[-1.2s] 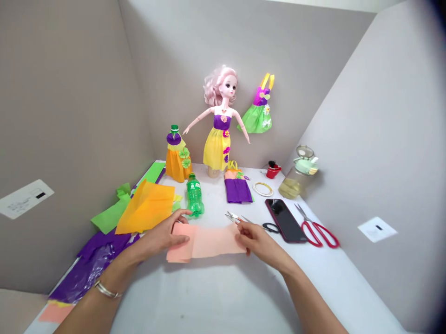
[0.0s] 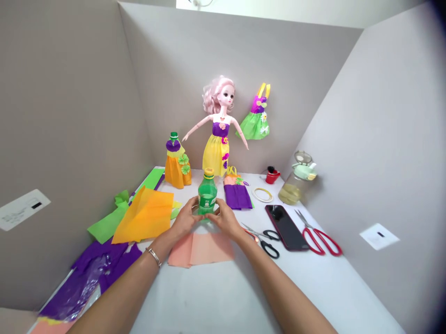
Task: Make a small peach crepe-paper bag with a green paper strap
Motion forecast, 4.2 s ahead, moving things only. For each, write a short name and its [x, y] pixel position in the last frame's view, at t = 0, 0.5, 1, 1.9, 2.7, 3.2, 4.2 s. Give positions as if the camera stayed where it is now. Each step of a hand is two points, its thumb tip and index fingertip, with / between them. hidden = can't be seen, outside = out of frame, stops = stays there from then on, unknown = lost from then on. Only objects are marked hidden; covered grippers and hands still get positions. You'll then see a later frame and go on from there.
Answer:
peach crepe-paper strip: [206, 249] [206, 249] [199, 248] [204, 194] [201, 196] [206, 195] [207, 196]
left hand: [211, 217]/[205, 200] [196, 227]/[193, 223] [197, 236]/[190, 238] [184, 192]/[172, 197] [172, 190]/[167, 196] [180, 178]/[179, 182] [204, 180]/[205, 180]
right hand: [207, 215]/[208, 203] [229, 237]/[224, 232] [223, 233]/[223, 230] [238, 186]/[241, 188] [243, 185]/[244, 187] [234, 182]/[230, 183] [214, 181]/[211, 180]

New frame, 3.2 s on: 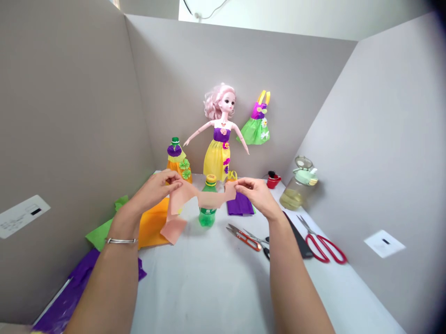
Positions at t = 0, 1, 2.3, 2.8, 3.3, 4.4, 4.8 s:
peach crepe-paper strip: [208, 199] [209, 201] [208, 203] [216, 235] [217, 251] stops
black-handled scissors: [261, 243] [261, 243] [261, 243] [261, 243] [263, 248] [231, 302] [221, 297]
left hand: [182, 182]/[181, 186] [205, 185]/[206, 185] [194, 186]/[195, 186] [204, 256]/[207, 259] [203, 274]/[206, 280] [203, 274]/[202, 283] [203, 271]/[204, 278]
right hand: [236, 187]/[232, 188] [216, 185]/[213, 184] [226, 187]/[223, 189] [248, 220]/[244, 220] [279, 260]/[268, 246] [231, 295]/[222, 316] [218, 287]/[213, 309]

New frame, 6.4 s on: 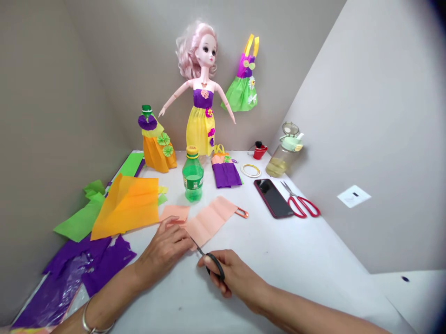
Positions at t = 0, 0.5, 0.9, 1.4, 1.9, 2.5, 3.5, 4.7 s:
black-handled scissors: [208, 260] [207, 264] [212, 271] [272, 263] stops
orange thread snips: [241, 212] [241, 212] [241, 212] [241, 212] [239, 211] [208, 254] [200, 262] [186, 248]
left hand: [190, 243]/[193, 249] [182, 243]/[185, 249] [177, 240]/[182, 245] [190, 263]/[186, 256] [182, 265]/[187, 252] [178, 258]/[181, 264] [179, 261]/[184, 265] [179, 260]/[184, 266]
right hand: [200, 255]/[199, 271] [200, 252]/[197, 271] [204, 265]/[209, 279] [288, 264]/[273, 256] [251, 213]/[241, 206] [229, 259]/[227, 269] [214, 263]/[211, 259] [210, 258]/[199, 263]

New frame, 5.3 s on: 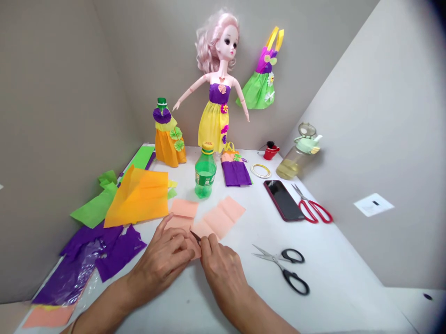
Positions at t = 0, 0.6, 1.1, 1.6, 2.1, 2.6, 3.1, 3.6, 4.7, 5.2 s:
peach crepe-paper strip: [217, 220] [217, 220] [217, 226] [217, 226] [217, 226] [218, 228] [214, 229] [212, 230] [213, 236] [210, 238]
peach crepe-paper offcut: hidden hidden [175, 219] [137, 185] [138, 175] stops
orange thread snips: [197, 238] [195, 237] [245, 233] [277, 225] [289, 231] stops
left hand: [189, 251]/[195, 257] [187, 250]/[195, 255] [163, 223]/[161, 226] [106, 152]/[109, 156] [204, 214]/[205, 208] [201, 230]/[199, 228] [203, 238]/[210, 217] [192, 237]/[205, 236] [212, 229]/[197, 234] [213, 232]/[204, 235]
right hand: [216, 252]/[204, 255] [207, 244]/[201, 253] [244, 237]/[244, 231] [283, 217]/[279, 220] [242, 203]/[242, 199] [242, 210]/[240, 208] [238, 213]/[236, 214] [236, 214]/[235, 215] [226, 220]/[219, 224] [223, 225]/[217, 228]

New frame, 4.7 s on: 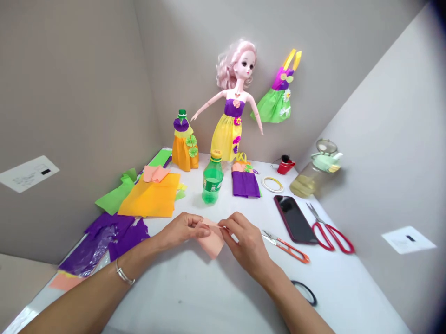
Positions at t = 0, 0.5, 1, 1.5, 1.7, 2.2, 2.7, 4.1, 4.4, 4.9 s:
peach crepe-paper strip: [211, 239] [208, 241] [206, 241] [202, 243] [210, 241] [206, 241] [200, 239] [203, 249] [205, 257] [216, 264]
left hand: [211, 233]/[197, 236] [212, 235]/[204, 238] [210, 235]/[203, 230] [208, 233]/[206, 233] [207, 241]/[204, 242] [205, 238]/[210, 227] [191, 241]/[206, 222] [205, 240]/[208, 232] [203, 252]/[211, 240] [207, 256]/[214, 247]
right hand: [226, 227]/[220, 230] [223, 231]/[216, 234] [220, 233]/[215, 239] [212, 242]/[212, 238] [225, 227]/[219, 223] [224, 240]/[223, 237] [221, 235]/[223, 230] [213, 242]/[208, 227] [216, 236]/[213, 229] [214, 253]/[206, 229]

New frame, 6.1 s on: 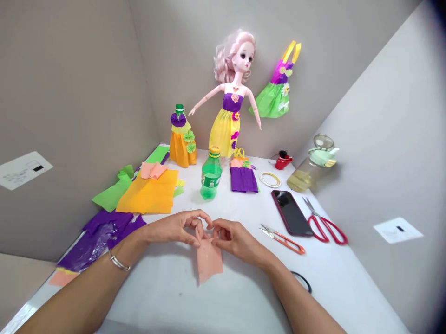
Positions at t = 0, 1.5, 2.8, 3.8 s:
peach crepe-paper strip: [208, 258] [216, 242] [212, 251] [209, 210]
left hand: [201, 249]/[212, 227] [206, 231]/[208, 225] [208, 239]/[213, 232] [200, 206]/[198, 211]
right hand: [217, 243]/[208, 235] [218, 229]/[223, 240] [214, 234]/[216, 239] [223, 214]/[225, 206]

